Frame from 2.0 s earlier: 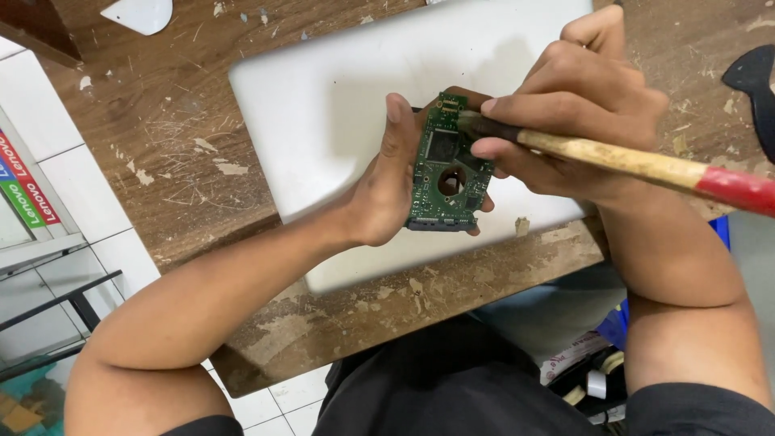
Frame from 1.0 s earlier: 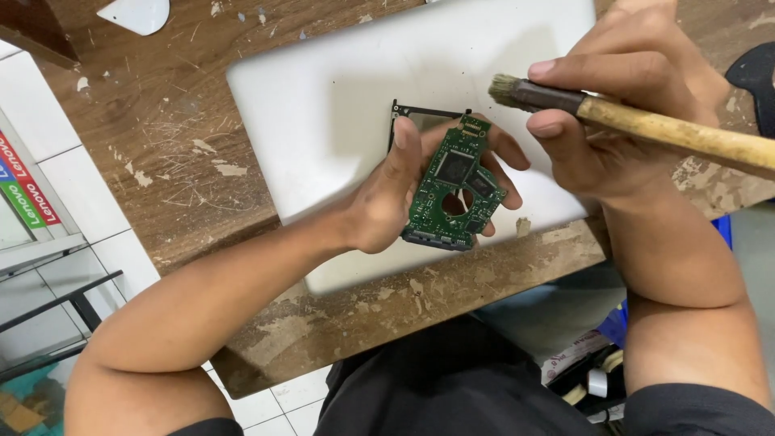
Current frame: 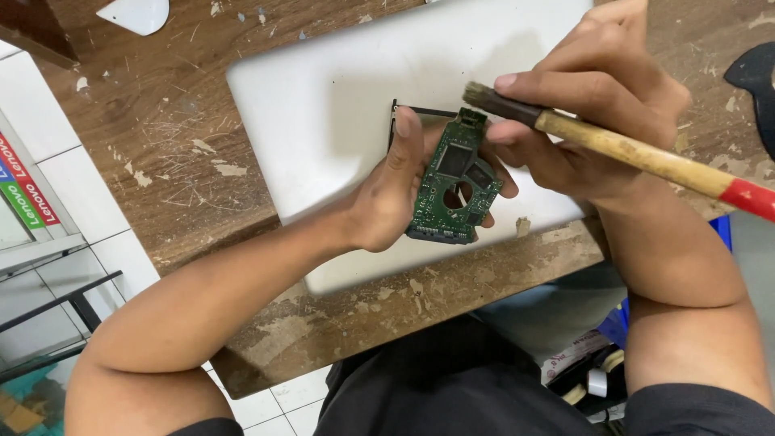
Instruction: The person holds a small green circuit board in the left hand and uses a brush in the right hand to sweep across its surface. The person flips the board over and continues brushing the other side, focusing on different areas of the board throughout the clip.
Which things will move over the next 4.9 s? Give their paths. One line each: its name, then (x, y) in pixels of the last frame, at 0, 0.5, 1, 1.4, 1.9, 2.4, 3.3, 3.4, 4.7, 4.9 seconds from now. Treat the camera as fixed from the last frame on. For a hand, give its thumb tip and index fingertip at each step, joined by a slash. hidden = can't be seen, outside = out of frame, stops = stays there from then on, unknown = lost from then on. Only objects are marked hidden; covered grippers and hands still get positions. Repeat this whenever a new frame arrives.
green circuit board: (454, 180) (454, 179) (452, 178) (444, 173) (444, 166) (443, 165) (447, 164) (443, 162) stops
wooden brush with red-tipped handle: (632, 155) (646, 139) (654, 135) (600, 184) (591, 225) (599, 233) (618, 235) (610, 232) (606, 238) (597, 245)
left hand: (398, 117)/(513, 159) (393, 113)/(514, 164) (394, 109)/(514, 155) (389, 108)/(500, 109) (390, 102)/(499, 139) (386, 103)/(500, 128) (389, 98)/(506, 122) (390, 98)/(504, 121) (393, 101)/(506, 133) (394, 99)/(512, 135)
right hand: (493, 145)/(500, 93) (506, 126)/(515, 88) (502, 116)/(518, 102) (455, 230)/(458, 158) (449, 267)/(436, 208) (442, 256)/(439, 191) (474, 238)/(469, 214) (465, 239)/(470, 209) (451, 231)/(470, 217) (448, 264)/(453, 229)

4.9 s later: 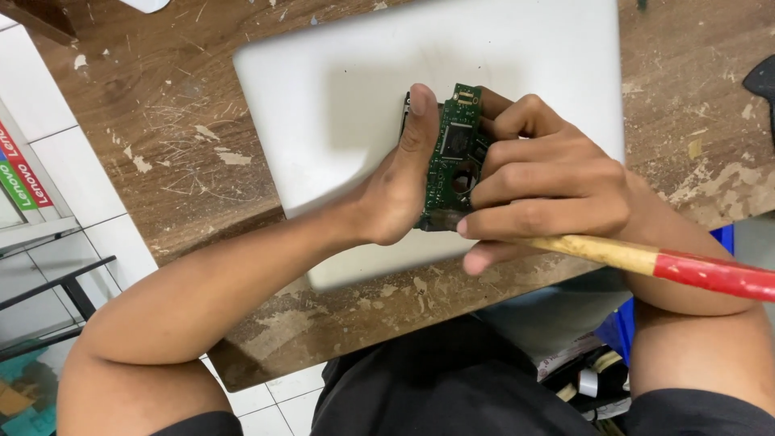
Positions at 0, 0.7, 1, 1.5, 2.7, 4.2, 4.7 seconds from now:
wooden brush with red-tipped handle: (618, 253) (631, 242) (623, 236) (635, 231) (628, 254) (627, 225) (629, 188)
right hand: (460, 266)/(466, 229) (466, 262)/(497, 235) (463, 272)/(476, 223) (473, 225)/(510, 223) (462, 241)/(502, 227) (499, 277)/(486, 209) (478, 179)/(502, 139)

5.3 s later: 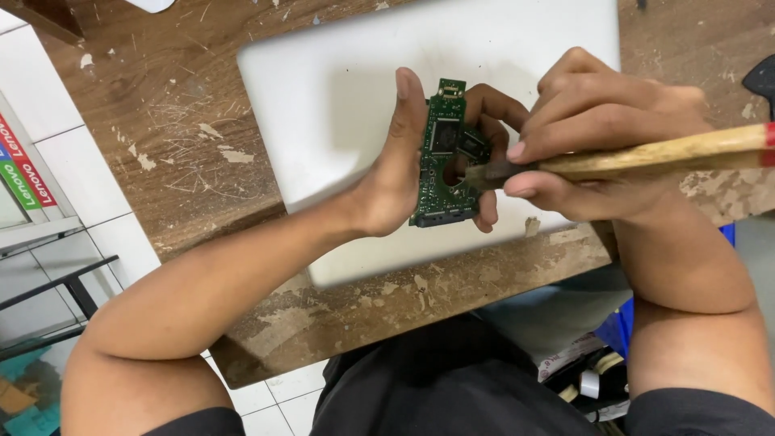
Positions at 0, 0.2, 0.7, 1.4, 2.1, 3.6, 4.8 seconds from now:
green circuit board: (449, 157) (448, 154) (471, 139) (497, 129) (494, 111) (470, 125) (470, 125)
wooden brush with red-tipped handle: (630, 160) (623, 175) (650, 125) (668, 71) (658, 116) (663, 118) (632, 187)
left hand: (398, 83)/(530, 136) (399, 79)/(522, 134) (406, 85)/(516, 123) (403, 68)/(513, 91) (411, 59)/(507, 71) (402, 88)/(515, 93) (399, 79)/(519, 91)
right hand: (498, 184)/(514, 151) (464, 184)/(491, 152) (540, 133)/(519, 106) (590, 47)/(570, 52) (510, 89)/(530, 76) (517, 114)/(548, 69) (479, 194)/(498, 175)

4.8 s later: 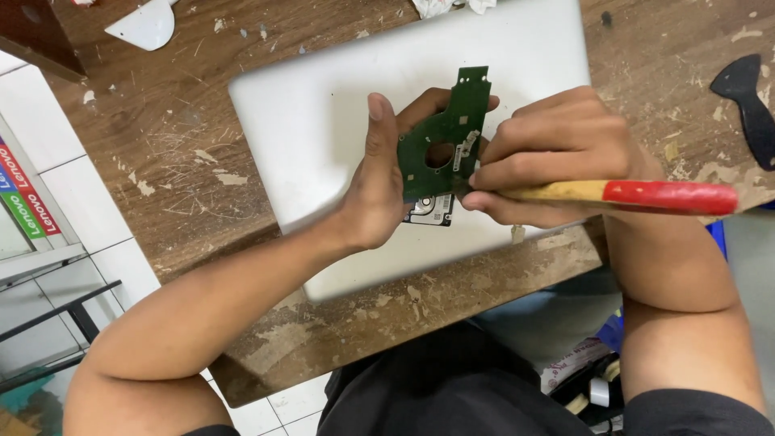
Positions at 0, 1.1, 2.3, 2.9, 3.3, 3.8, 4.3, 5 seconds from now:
green circuit board: (446, 140) (440, 137) (438, 134) (448, 149) (443, 153) (442, 159) stops
wooden brush with red-tipped handle: (599, 191) (571, 239) (568, 229) (590, 172) (562, 168) (607, 132) (584, 144) (660, 92)
left hand: (373, 102)/(492, 106) (362, 91)/(489, 105) (362, 88)/(482, 101) (379, 94)/(486, 124) (371, 109)/(472, 126) (377, 109)/(466, 136) (371, 110)/(461, 126) (377, 107)/(469, 130)
right hand: (459, 204)/(477, 185) (439, 227)/(459, 203) (432, 241)/(445, 201) (478, 163)/(496, 145) (480, 153)/(500, 140) (514, 109)/(524, 111) (487, 134)/(509, 122) (548, 69)/(553, 72)

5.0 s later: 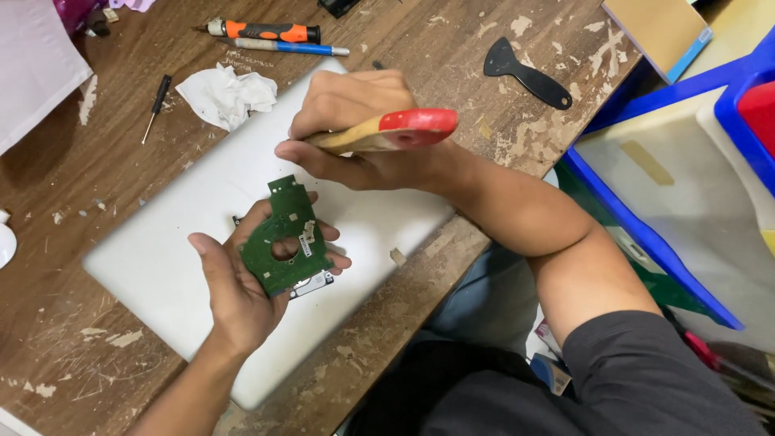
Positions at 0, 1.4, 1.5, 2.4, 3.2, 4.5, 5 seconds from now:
green circuit board: (285, 240) (280, 237) (279, 237) (275, 231) (275, 236) (257, 238) (268, 234)
wooden brush with red-tipped handle: (378, 133) (405, 166) (399, 171) (346, 219) (347, 237) (327, 252) (333, 253)
left hand: (191, 236)/(306, 201) (187, 233)/(317, 196) (185, 233)/(313, 199) (187, 225)/(302, 190) (187, 229)/(304, 204) (172, 238)/(292, 205) (183, 237)/(300, 202)
right hand: (278, 161)/(299, 153) (317, 215)/(322, 187) (314, 236)/(313, 200) (306, 219)/(281, 199) (294, 224)/(281, 228) (283, 217)/(262, 219) (280, 231)/(283, 224)

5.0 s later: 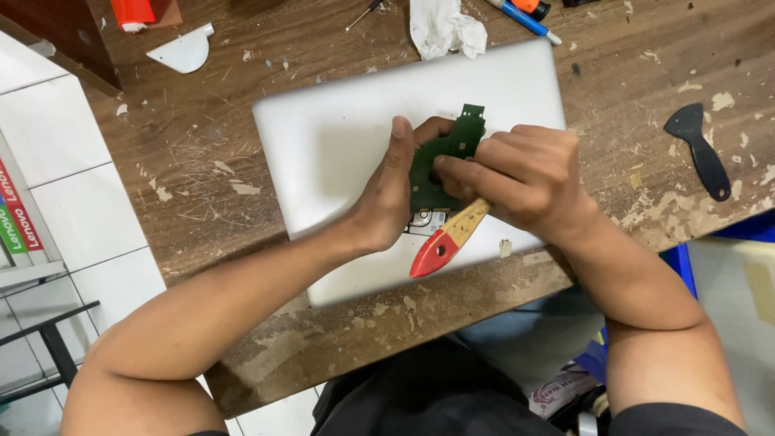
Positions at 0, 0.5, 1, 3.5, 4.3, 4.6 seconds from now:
wooden brush with red-tipped handle: (475, 212) (467, 213) (478, 214) hidden (489, 204) (487, 202)

